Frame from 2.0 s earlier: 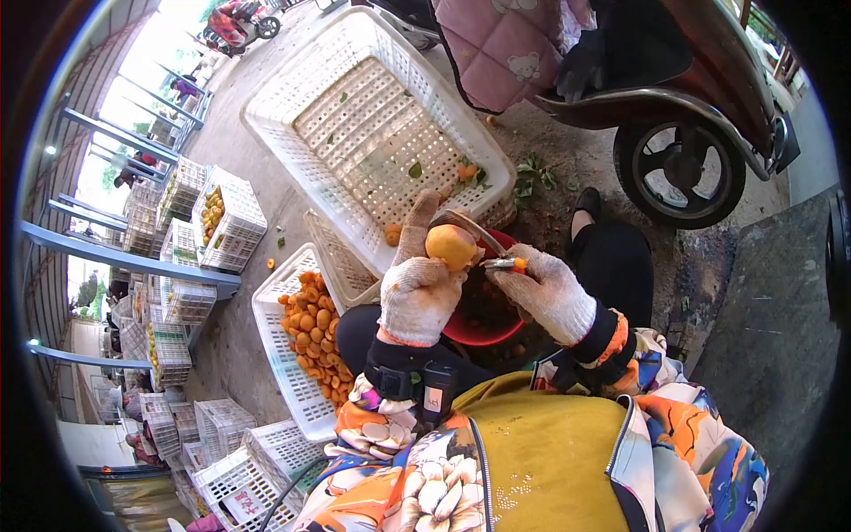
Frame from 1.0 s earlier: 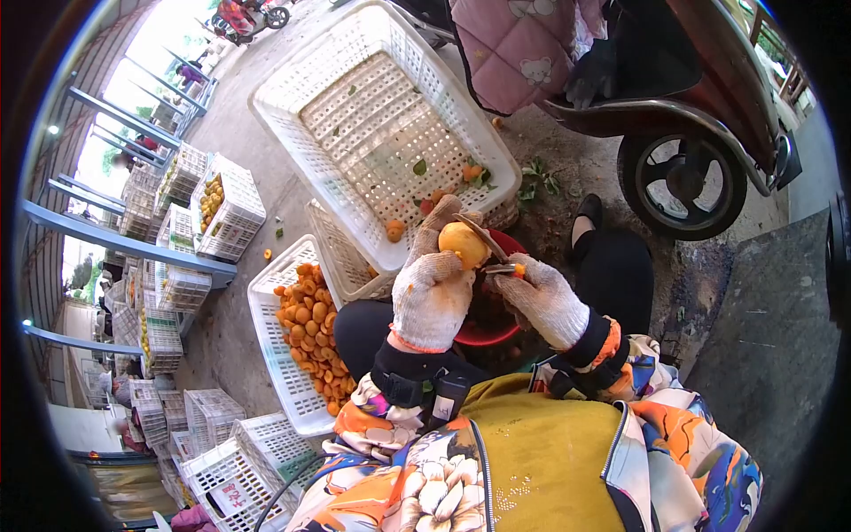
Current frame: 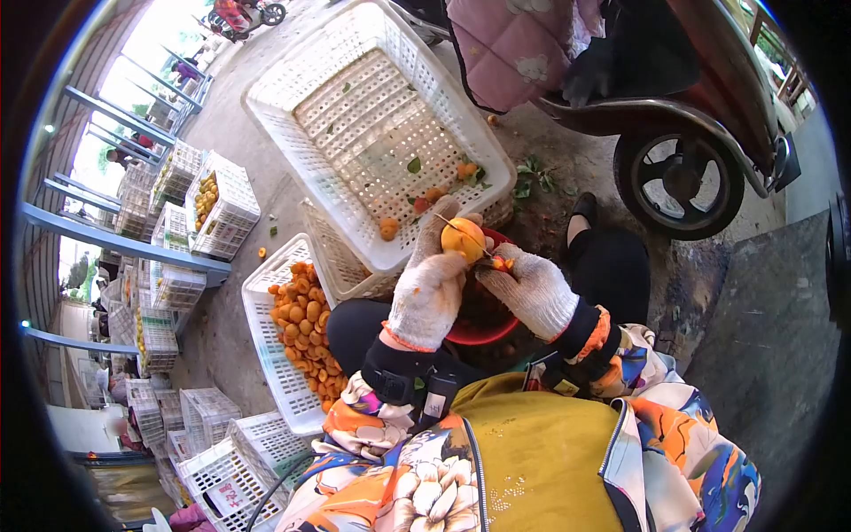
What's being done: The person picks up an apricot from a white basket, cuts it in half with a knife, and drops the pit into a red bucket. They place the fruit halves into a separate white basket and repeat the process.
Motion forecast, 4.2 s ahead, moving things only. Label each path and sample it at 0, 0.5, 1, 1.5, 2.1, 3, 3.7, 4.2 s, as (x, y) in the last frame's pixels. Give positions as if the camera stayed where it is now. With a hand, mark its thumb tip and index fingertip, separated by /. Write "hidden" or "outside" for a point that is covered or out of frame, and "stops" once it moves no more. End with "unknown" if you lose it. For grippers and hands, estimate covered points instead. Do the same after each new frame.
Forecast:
curved knife with red handle: (489, 258) (485, 263) (481, 267) (477, 267) (464, 266) hidden (442, 209) (502, 176)
yellow-orange apricot: (463, 239) (460, 247) (457, 252) (453, 253) (454, 256) hidden (437, 270) (456, 260)
left hand: (458, 260)/(462, 213) (453, 259)/(459, 218) (449, 263)/(460, 234) (436, 251)/(454, 230) (454, 267)/(452, 232) (382, 274)/(412, 262) (414, 247)/(432, 237) (431, 224)/(460, 231)
right hand: (482, 277)/(484, 266) (477, 278)/(484, 273) (473, 280)/(481, 273) (469, 280)/(478, 273) (468, 276)/(458, 243) (307, 288)/(284, 276) (394, 219)/(385, 180) (502, 146)/(480, 151)

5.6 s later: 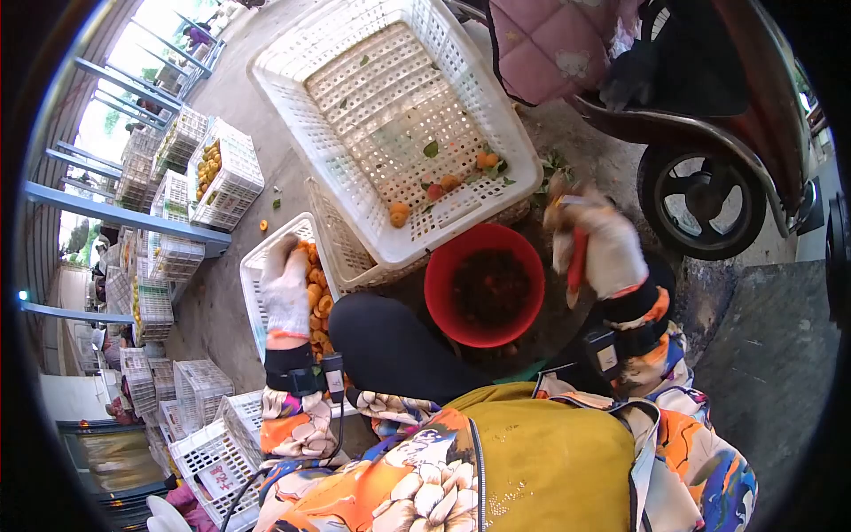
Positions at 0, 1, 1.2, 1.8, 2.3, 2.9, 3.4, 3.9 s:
curved knife with red handle: (576, 229) (608, 161) (606, 162) (564, 181) (482, 260) (459, 260) (496, 278) (477, 277)
orange apricot: hidden hidden hidden (467, 159) (447, 241) (421, 257) (431, 245) (440, 257)
left hand: (300, 252)/(294, 240) (489, 162)/(485, 149) (480, 170)/(477, 151) (465, 171)/(470, 145) (420, 239)/(447, 221) (415, 274)/(415, 230) (408, 253)/(423, 222) (443, 288)/(428, 211)
right hand: (570, 208)/(551, 198) (592, 175)/(585, 166) (591, 175)/(582, 167) (559, 192)/(551, 195) (478, 287)/(478, 268) (442, 284)/(451, 274) (482, 301)/(480, 302) (465, 302)/(473, 290)

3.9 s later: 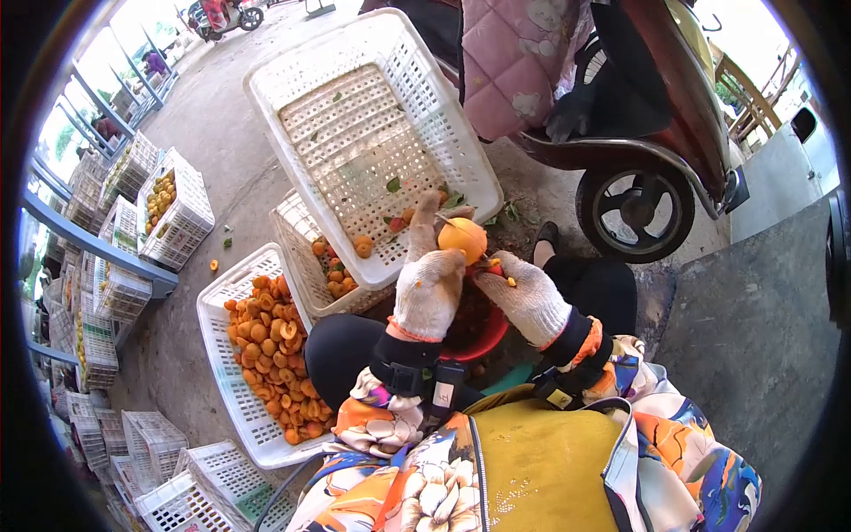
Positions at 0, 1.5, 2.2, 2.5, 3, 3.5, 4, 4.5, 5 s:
curved knife with red handle: (485, 262) (473, 260) (469, 256) (464, 257) (466, 261) (502, 249) (520, 256) (494, 256) (549, 166)
orange apricot: (461, 241) (450, 244) (445, 242) (441, 238) (454, 252) (487, 228) (509, 231) (468, 239) (455, 249)
left hand: (467, 266)/(448, 204) (456, 250)/(451, 220) (436, 245)/(435, 216) (450, 248)/(437, 220) (462, 263)/(453, 234) (421, 254)/(438, 223) (231, 286)/(209, 269) (464, 236)/(469, 220) (432, 222)/(452, 218)
right hand: (479, 284)/(480, 275) (466, 277)/(476, 264) (458, 272)/(467, 259) (457, 271)/(469, 260) (457, 274)/(454, 236) (479, 262)/(479, 219) (502, 262)/(501, 225) (481, 262)/(471, 270) (508, 166)/(510, 147)

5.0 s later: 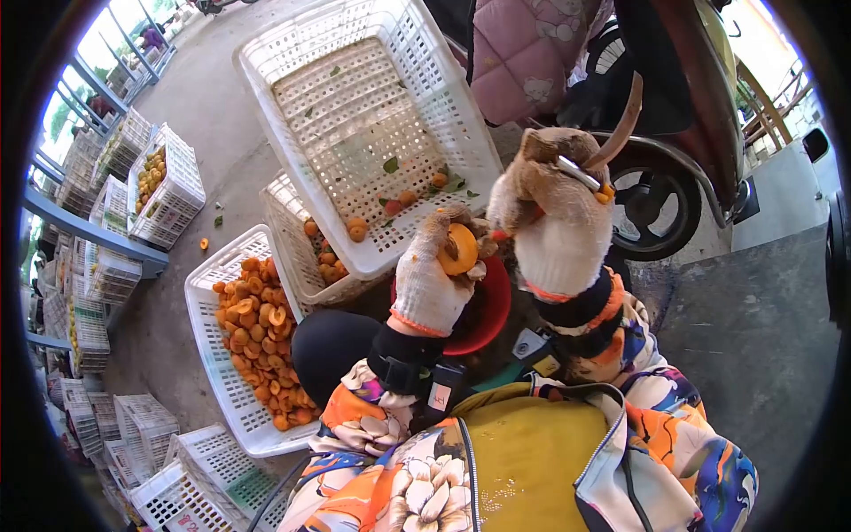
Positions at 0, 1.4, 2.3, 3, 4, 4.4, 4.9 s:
curved knife with red handle: (580, 173) (496, 211) (538, 240) (572, 185) (540, 201) (539, 235) (515, 240)
small orange apricot: (439, 180) (439, 180) (439, 180) (439, 180) (432, 157) (515, 239) (457, 239)
left hand: (433, 218)/(455, 214) (436, 219)/(442, 208) (232, 264)/(225, 246) (428, 179)/(429, 174) (422, 155)/(429, 143) (500, 251)/(498, 206) (454, 273)/(452, 213)
right hand: (531, 167)/(535, 144) (465, 229)/(457, 216) (529, 239)/(518, 224) (567, 187)/(558, 183) (541, 209)/(534, 209) (538, 242)/(516, 229) (511, 259)/(506, 262)

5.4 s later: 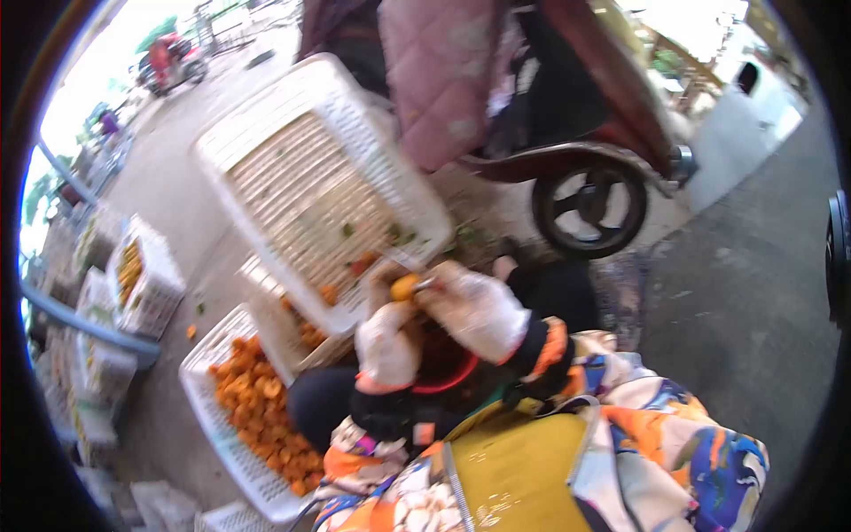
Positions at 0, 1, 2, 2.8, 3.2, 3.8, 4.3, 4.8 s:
curved knife with red handle: (428, 285) (447, 287) (435, 293) (429, 292) (431, 292) (435, 291) (480, 273) (433, 292)
small orange apricot: (406, 287) (402, 282) (413, 288) (407, 282) (415, 286) (417, 284) (463, 251) (414, 271)
left hand: (414, 309)/(415, 278) (384, 279)/(398, 261) (421, 308)/(421, 269) (413, 297)/(402, 261) (423, 301)/(410, 265) (411, 299)/(401, 268) (213, 357)/(191, 339) (418, 280)/(412, 248)
right hand: (424, 296)/(421, 289) (446, 293)/(441, 304) (432, 310)/(432, 282) (422, 306)/(427, 287) (424, 303)/(422, 274) (419, 306)/(408, 276) (461, 282)/(454, 247) (425, 299)/(408, 285)

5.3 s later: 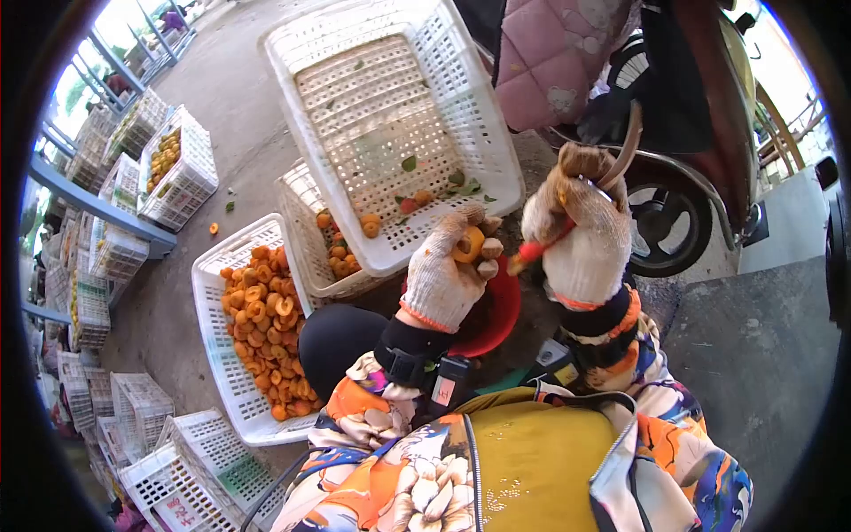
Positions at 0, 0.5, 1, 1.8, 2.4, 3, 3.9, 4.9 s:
curved knife with red handle: (589, 194) (547, 197) (558, 198) (468, 264) (544, 239) (565, 191) (557, 196) (511, 241)
small orange apricot: (468, 245) (477, 257) (482, 261) (465, 239) hidden hidden hidden hidden
red-blushed apricot: (370, 225) (370, 225) (370, 225) (370, 225) (370, 225) (370, 225) (462, 164) (450, 249)
left hand: (454, 218)/(473, 214) (489, 241)/(483, 223) (495, 246)/(487, 221) (453, 219)/(469, 218) (244, 250)/(245, 250) (378, 204)/(371, 204) (457, 150)/(468, 149) (428, 241)/(453, 228)
right hand: (570, 185)/(566, 152) (481, 205)/(497, 170) (501, 197)/(509, 178) (468, 264)/(465, 246) (545, 254)/(533, 243) (559, 199)/(551, 199) (556, 207)/(544, 205) (507, 266)/(499, 257)

